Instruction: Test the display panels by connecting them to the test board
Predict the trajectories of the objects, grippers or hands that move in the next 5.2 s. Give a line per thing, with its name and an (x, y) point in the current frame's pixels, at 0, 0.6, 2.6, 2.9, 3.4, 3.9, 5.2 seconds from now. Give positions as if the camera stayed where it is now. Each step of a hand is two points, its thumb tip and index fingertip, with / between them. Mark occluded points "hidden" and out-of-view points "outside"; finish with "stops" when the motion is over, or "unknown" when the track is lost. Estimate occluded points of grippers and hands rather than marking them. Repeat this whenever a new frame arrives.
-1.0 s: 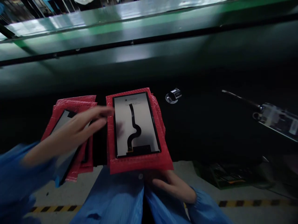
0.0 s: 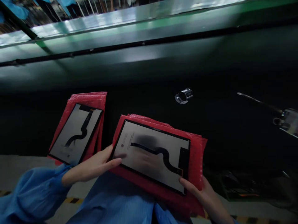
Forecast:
display panel with silver back: (151, 157) (143, 136) hidden (145, 121) (137, 123) (135, 122) (134, 114)
curved black flex cable: (161, 151) (146, 120) hidden (148, 122) (141, 129) (141, 128) (138, 122)
stack of red bubble-wrap sleeves: (156, 161) (145, 138) (134, 121) (134, 121) (134, 121) (132, 121) (132, 115)
left hand: (122, 156)/(123, 143) (134, 166)/(140, 166) (113, 133)/(114, 130) (116, 132)/(114, 130) (115, 129)/(115, 130) (112, 126)/(113, 128) (114, 126)/(114, 117)
right hand: (179, 175)/(177, 169) (163, 112)/(163, 112) unknown

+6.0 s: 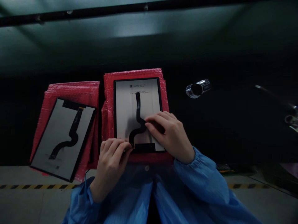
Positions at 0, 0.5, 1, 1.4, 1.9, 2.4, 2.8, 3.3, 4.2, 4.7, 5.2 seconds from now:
curved black flex cable: (142, 123) (139, 123) (141, 122) (141, 123) (142, 124) (142, 124) (141, 123) (141, 124) (121, 135) (125, 139) (126, 136)
left hand: (128, 147)/(131, 146) (130, 152)/(130, 146) (127, 149)/(129, 145) (128, 145)/(130, 146) (130, 147)/(131, 147) (130, 146)/(131, 147) (129, 146)/(130, 148) (130, 146)/(131, 147) (130, 147)/(142, 150) (136, 152)/(146, 168) (142, 156)/(144, 186)
right hand: (146, 122)/(145, 122) (138, 123)/(142, 123) (139, 123)/(143, 123) (141, 123)/(144, 124) (146, 120)/(142, 120) (145, 119)/(141, 119) (142, 122)/(140, 120) (142, 122)/(142, 122) (133, 137)/(131, 140) (129, 135)/(133, 146) (126, 137)/(129, 140)

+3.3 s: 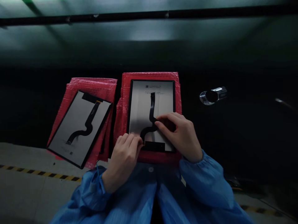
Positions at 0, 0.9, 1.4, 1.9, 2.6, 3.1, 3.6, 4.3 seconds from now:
display panel with silver back: (80, 128) (80, 128) (80, 128) (80, 128) (80, 128) (80, 128) (80, 128) (82, 122)
curved black flex cable: (154, 123) (137, 130) (141, 134) (141, 131) (139, 131) (140, 119) (134, 118) (133, 121)
red bubble-wrap sleeve: (83, 123) (83, 123) (83, 123) (83, 123) (83, 123) (83, 123) (83, 123) (85, 116)
left hand: (141, 142)/(141, 144) (144, 142)/(156, 147) (151, 147)/(158, 164) (155, 152)/(155, 181) (154, 151)/(151, 181) (141, 162)/(139, 168) (106, 153)/(100, 132) (101, 150)/(99, 129)
right hand: (156, 121)/(156, 121) (150, 132)/(146, 135) (147, 130)/(149, 141) (144, 131)/(144, 135) (140, 139)/(140, 141) (142, 128)/(139, 124) (139, 126)/(134, 122) (140, 127)/(138, 127)

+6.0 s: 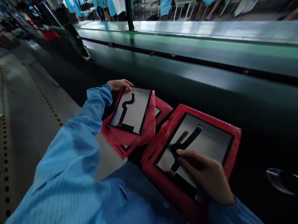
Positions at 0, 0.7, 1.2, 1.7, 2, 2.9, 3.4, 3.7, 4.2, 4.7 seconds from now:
display panel with silver back: (132, 110) (138, 105) stops
curved black flex cable: (175, 149) (175, 146) (176, 147) (196, 160) (190, 154) (193, 142) (196, 136) (187, 138) (186, 142) (188, 143)
red bubble-wrap sleeve: (133, 119) (142, 114) stops
left hand: (131, 88)/(133, 85) (160, 169)/(166, 172) (170, 157)/(173, 144) (178, 160)/(187, 158) (184, 168)/(192, 173) (181, 173)/(173, 188) (174, 178)/(163, 186) (167, 167)/(166, 169) stops
right hand: (178, 157)/(176, 153) (178, 155)/(177, 152) (179, 157)/(177, 154) (204, 159)/(201, 156) (201, 158)/(197, 154) (185, 163)/(184, 167) (180, 155)/(181, 161) (177, 159)/(181, 164) (177, 164)/(182, 170) (178, 165)/(182, 170)

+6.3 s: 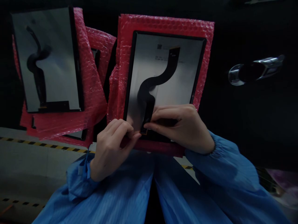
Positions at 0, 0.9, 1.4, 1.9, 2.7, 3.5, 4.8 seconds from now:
test board with orange ribbon cable: hidden hidden hidden hidden hidden outside (284, 137)
left hand: (136, 131)/(131, 139) (137, 131)/(131, 139) (136, 131)/(130, 139) (136, 131)/(130, 139) (139, 130)/(132, 138) (138, 127)/(133, 129) (123, 138)/(125, 135)
right hand: (143, 123)/(147, 128) (144, 123)/(149, 128) (144, 123)/(149, 128) (145, 123)/(148, 128) (145, 124)/(148, 128) outside outside

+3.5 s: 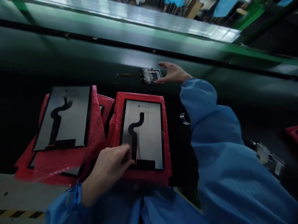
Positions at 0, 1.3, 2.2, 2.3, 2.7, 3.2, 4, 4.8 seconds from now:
curved black flex cable: (132, 129) (132, 129) (145, 141) (145, 142) (153, 144) (150, 146) stops
test board with orange ribbon cable: (152, 76) (226, 160) (214, 168) (216, 167) (216, 158) (219, 156) stops
left hand: (129, 159)/(126, 161) (121, 163)/(123, 160) (160, 137)/(170, 131) (155, 120)/(173, 145) (172, 145)/(174, 150) (168, 144)/(169, 145) (171, 145)/(170, 147) (169, 147)/(168, 149)
right hand: (156, 82)/(157, 74) (226, 176)/(223, 138) (197, 151)/(185, 146) (198, 148)/(189, 151) (177, 145)/(169, 146) (180, 150)/(175, 150) (182, 150)/(176, 150) (178, 151)/(174, 151)

